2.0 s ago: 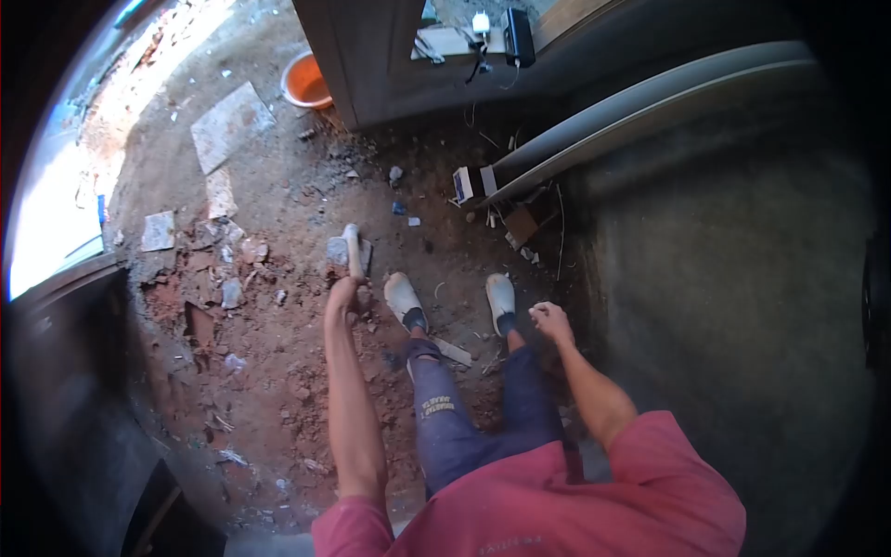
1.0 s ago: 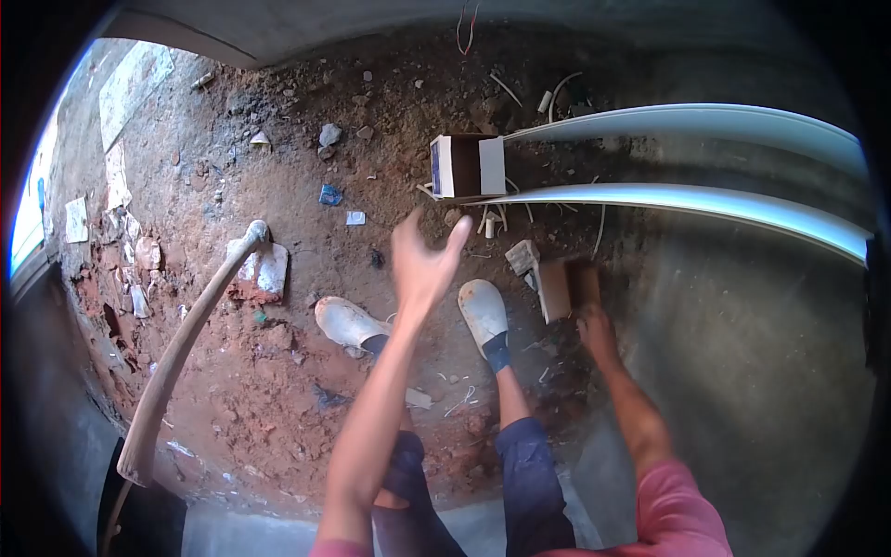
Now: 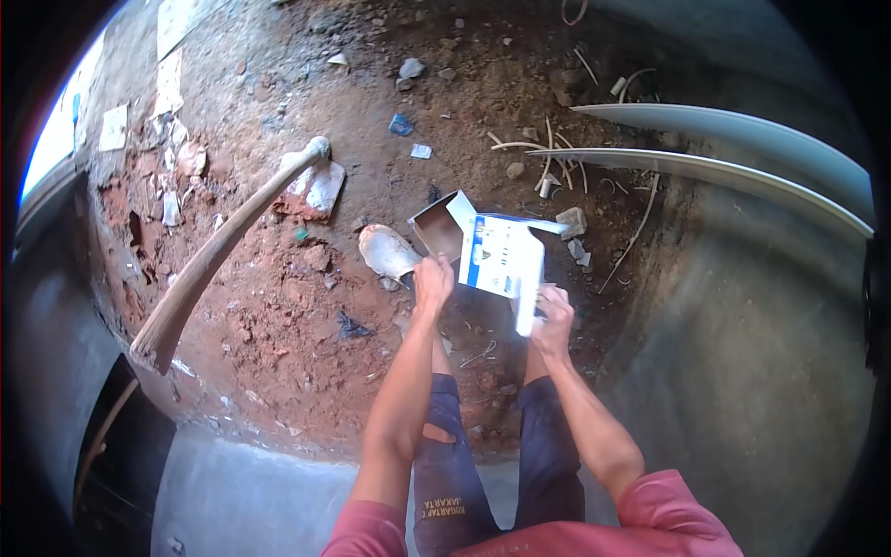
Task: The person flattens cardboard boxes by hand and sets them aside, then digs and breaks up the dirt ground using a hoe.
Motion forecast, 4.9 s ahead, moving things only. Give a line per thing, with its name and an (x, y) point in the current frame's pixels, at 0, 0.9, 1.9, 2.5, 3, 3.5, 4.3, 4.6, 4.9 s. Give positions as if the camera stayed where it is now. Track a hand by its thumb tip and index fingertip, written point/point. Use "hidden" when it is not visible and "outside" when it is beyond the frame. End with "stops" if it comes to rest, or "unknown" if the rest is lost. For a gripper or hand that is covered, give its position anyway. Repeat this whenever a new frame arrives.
open white and blue cardboard box: (443, 227) (433, 216) (432, 224) (418, 229) (428, 233) (429, 234) (433, 233) (424, 238) (450, 220)
white and blue Caster carton with brown inside: (503, 259) (474, 239) (466, 206) (447, 206) (495, 248) (491, 266) (494, 258) (447, 240) (432, 240)
left hand: (442, 250)/(437, 264) (414, 244)/(413, 225) (444, 239)/(437, 235) (436, 234)/(435, 226) (471, 269)/(466, 245) (464, 289)/(456, 263) (444, 265)/(448, 267) (419, 250)/(414, 254) (425, 256)/(428, 256)
right hand: (521, 299)/(523, 292) (451, 288)/(456, 250) (467, 253)/(490, 171) (467, 244)/(465, 198) (487, 272)/(490, 230) (482, 308)/(495, 262) (482, 275)/(496, 262) (453, 246)/(461, 235) (451, 247)/(451, 231)

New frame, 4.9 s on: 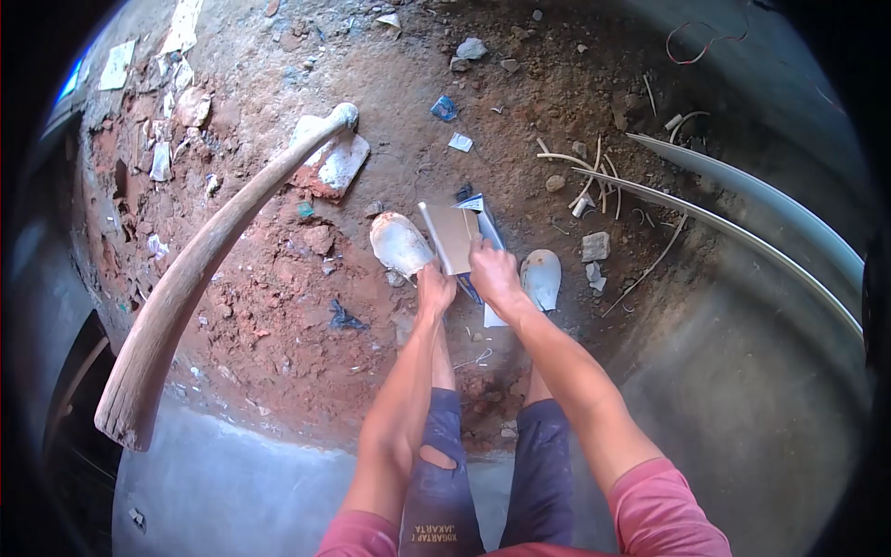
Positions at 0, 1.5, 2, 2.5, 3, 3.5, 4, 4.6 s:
open white and blue cardboard box: (476, 223) (449, 527) outside outside outside outside outside outside
white and blue Caster carton with brown inside: (458, 244) outside outside outside outside outside outside outside
left hand: (447, 260)/(449, 260) (413, 550)/(392, 511) unknown
right hand: (481, 256)/(482, 239) outside unknown

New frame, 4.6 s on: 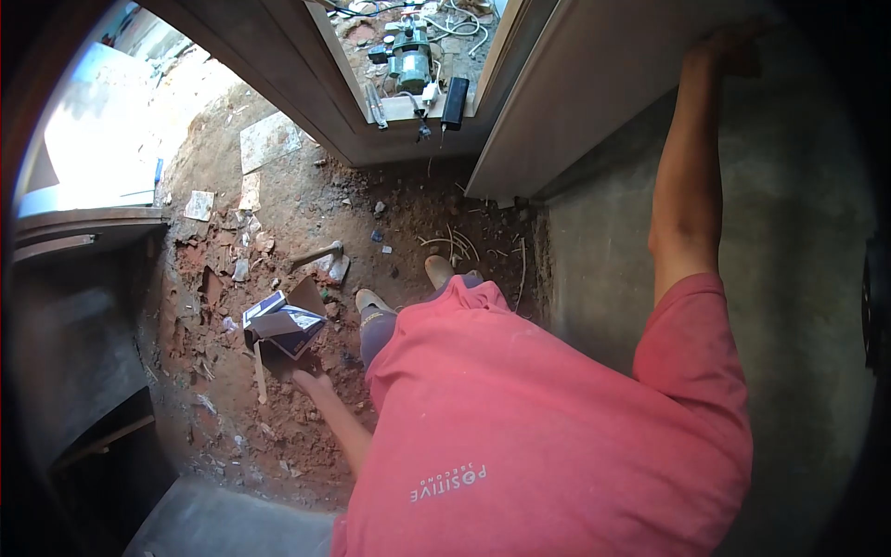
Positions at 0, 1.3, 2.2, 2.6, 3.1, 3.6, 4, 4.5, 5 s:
open white and blue cardboard box: (285, 336) (271, 314) (272, 316) (272, 317) (260, 377) (208, 330) hidden hidden hidden
white and blue Caster carton with brown inside: (280, 316) (260, 295) (261, 294) (261, 293) (240, 365) (195, 321) hidden hidden hidden
long white PVC panel: (592, 84) outside hidden (570, 93) stops
left hand: (294, 359)/(293, 350) (287, 297)/(292, 293) (282, 217)/(289, 216) (270, 347)/(276, 341) (271, 400)/(270, 395) (220, 346)/(219, 343) (136, 67)/(144, 83) (314, 265)/(318, 270) (331, 231)/(333, 236)

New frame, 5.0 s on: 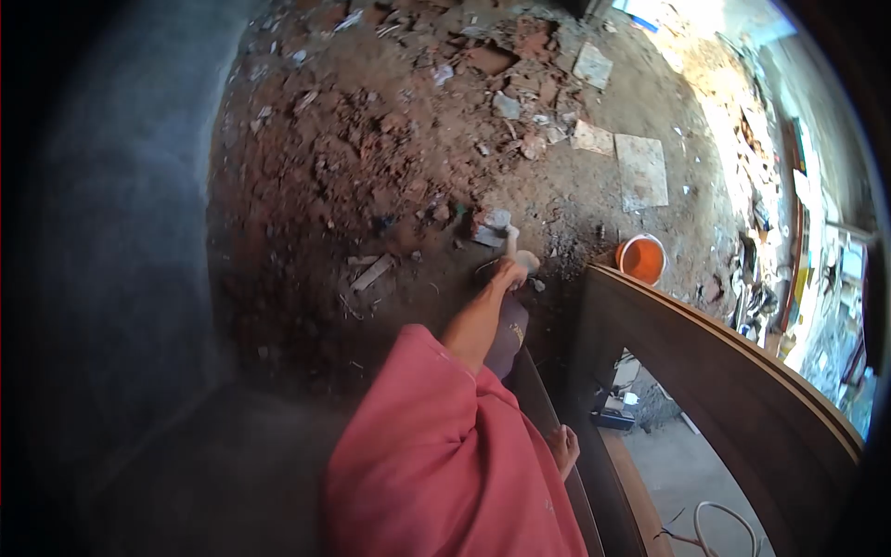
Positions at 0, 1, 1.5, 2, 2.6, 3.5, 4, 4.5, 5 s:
hoe with wooden handle: (511, 245) (486, 364) (508, 366) (518, 362) (526, 362) (513, 357) (500, 219) (543, 124) (525, 182)
left hand: (534, 276)/(528, 274) (441, 450)/(436, 454) (461, 441)/(459, 440) (473, 437)/(470, 440) (487, 444)/(482, 448) (461, 434)/(461, 425) (412, 322)/(433, 288) (493, 160)/(490, 159) (450, 256)/(451, 248)
right hand: (565, 424)/(562, 423) (496, 344)/(493, 347) (506, 337)/(508, 350) (515, 331)/(518, 342) (531, 336)/(528, 348) (509, 331)/(511, 338) (479, 215)/(480, 216) (527, 123)/(526, 129) (489, 191)/(491, 193)

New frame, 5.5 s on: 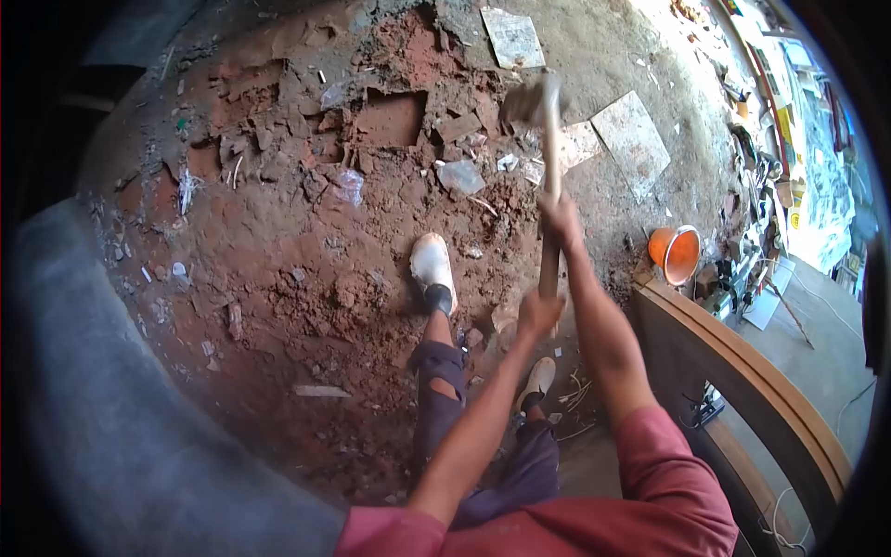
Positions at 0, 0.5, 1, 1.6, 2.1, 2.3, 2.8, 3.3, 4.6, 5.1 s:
hoe with wooden handle: (551, 181) (578, 188) (560, 252) (553, 243) (539, 277) (545, 262) (572, 276) (566, 272) (542, 266) (539, 289)
left hand: (561, 297)/(552, 299) (579, 333)/(571, 322) (562, 388)/(553, 378) (554, 379)/(549, 374) (539, 387)/(535, 388) (548, 376)/(541, 377) (575, 420)/(569, 421) (557, 380)/(552, 376) (555, 400)/(553, 402) (551, 401)/(549, 404)
right hand: (542, 196)/(545, 198) (565, 217)/(567, 212) (549, 291)/(550, 287) (541, 280)/(544, 277) (528, 304)/(528, 305) (531, 275)/(536, 276) (557, 298)/(562, 289) (552, 285)/(553, 288) (533, 291)/(535, 295) (531, 307)/(532, 313)

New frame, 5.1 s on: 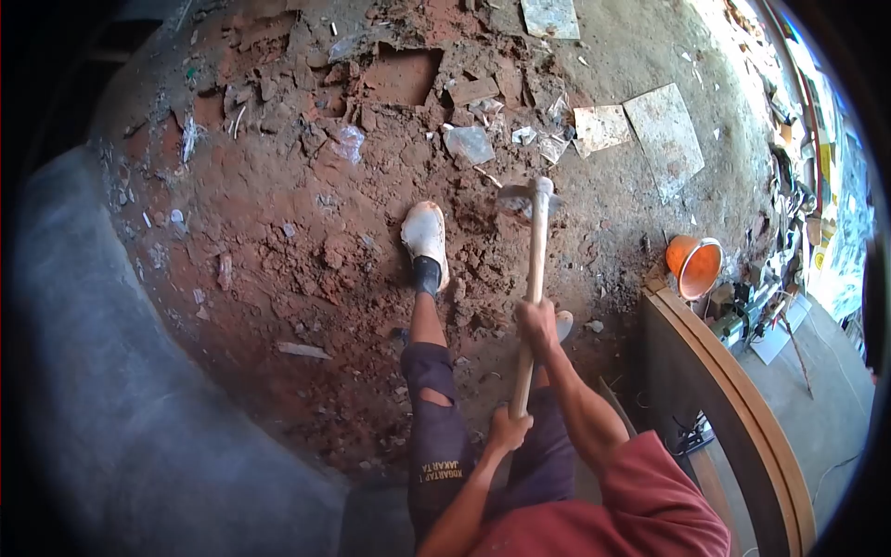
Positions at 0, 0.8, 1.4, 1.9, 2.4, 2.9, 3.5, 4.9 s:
hoe with wooden handle: (535, 278) (594, 225) (584, 229) (547, 294) (521, 313) (596, 238) (587, 266) (495, 311)
left hand: (527, 405)/(525, 407) (553, 376)/(547, 374) (555, 388)/(548, 393) (539, 432)/(534, 433) (535, 431)/(532, 437) (557, 364)/(553, 369) (539, 389)/(534, 388) (491, 428)/(487, 415)
right hand: (522, 298)/(522, 305) (575, 242)/(573, 247) (567, 259)/(568, 255) (535, 321)/(536, 322) (516, 329)/(521, 328) (580, 248)/(577, 257) (567, 282)/(566, 286) (486, 321)/(488, 321)

